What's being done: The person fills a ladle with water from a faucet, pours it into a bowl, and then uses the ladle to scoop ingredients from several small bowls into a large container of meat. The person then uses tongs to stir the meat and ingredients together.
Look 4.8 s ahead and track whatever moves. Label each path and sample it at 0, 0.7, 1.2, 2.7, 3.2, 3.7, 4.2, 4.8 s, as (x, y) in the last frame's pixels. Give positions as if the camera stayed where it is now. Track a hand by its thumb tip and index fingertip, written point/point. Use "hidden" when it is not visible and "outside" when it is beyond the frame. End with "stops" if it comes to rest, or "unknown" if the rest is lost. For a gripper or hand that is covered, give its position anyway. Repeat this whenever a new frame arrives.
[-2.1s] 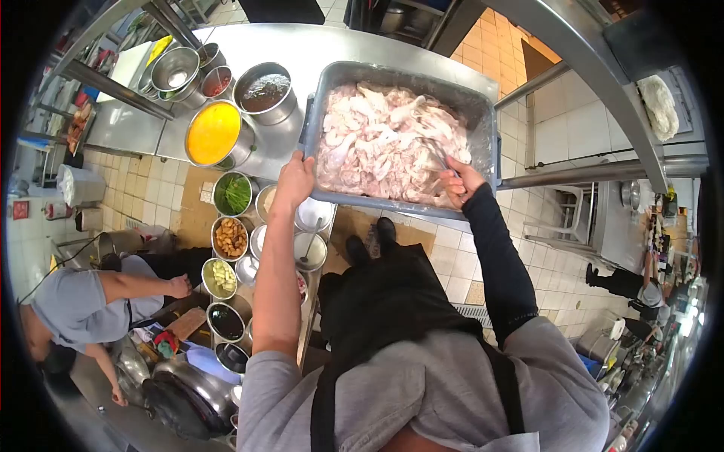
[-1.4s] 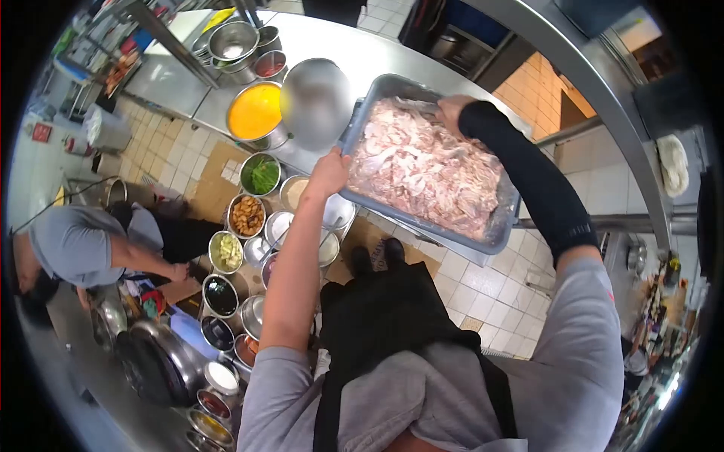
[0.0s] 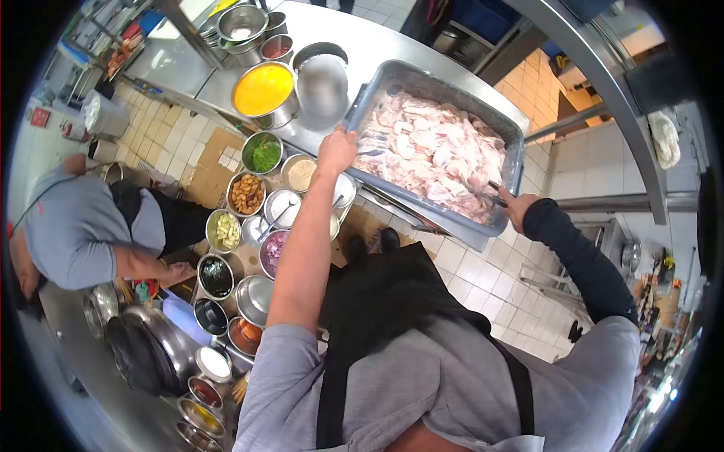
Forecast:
metal tongs: (486, 192) (417, 156) (474, 193) (438, 125) (464, 181) (451, 184) (485, 187) (463, 167)
right hand: (508, 212)/(504, 190) (433, 172)/(437, 168) (497, 211)/(503, 210) (438, 131)/(444, 138) (486, 193)/(486, 185) (463, 196)/(462, 183) (510, 201)/(512, 200) (476, 184)/(478, 184)

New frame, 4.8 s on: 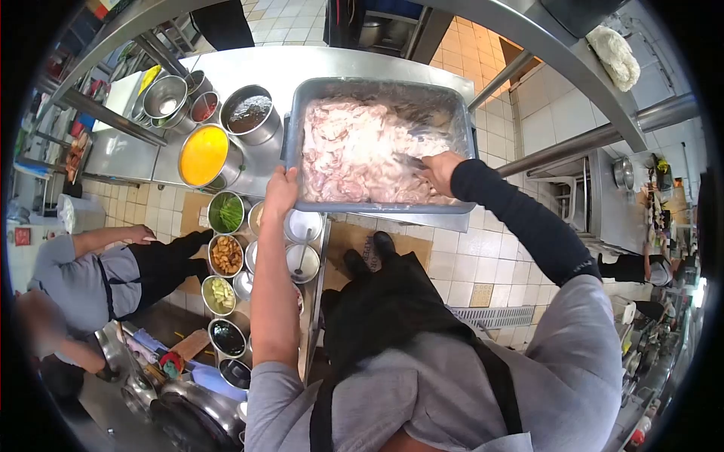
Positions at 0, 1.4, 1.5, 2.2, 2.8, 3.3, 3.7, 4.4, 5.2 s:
metal tongs: (411, 162) (386, 159) (413, 160) (386, 115) (406, 147) (356, 152) (460, 144) (377, 160) (400, 145)
right hand: (429, 175)/(432, 172) (399, 154)/(403, 165) (426, 160)/(413, 165) (400, 124)/(407, 123) (439, 153)/(433, 143) (393, 158)/(394, 153) (486, 156)/(493, 150) (389, 166)/(392, 161) (402, 146)/(415, 159)

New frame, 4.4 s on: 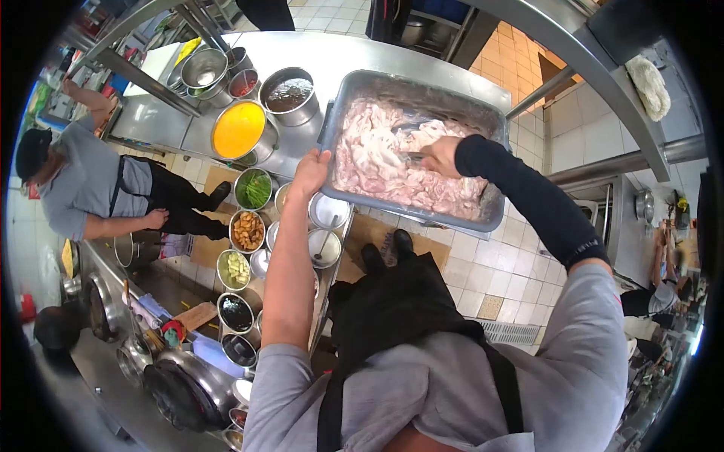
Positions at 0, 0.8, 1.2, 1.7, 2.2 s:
metal tongs: (414, 156) (436, 144) (404, 169) (474, 195) (444, 165)
right hand: (426, 164)/(428, 159) (439, 146)/(449, 161) (422, 181)/(425, 172) (498, 205)/(501, 203) (474, 172)/(477, 167)

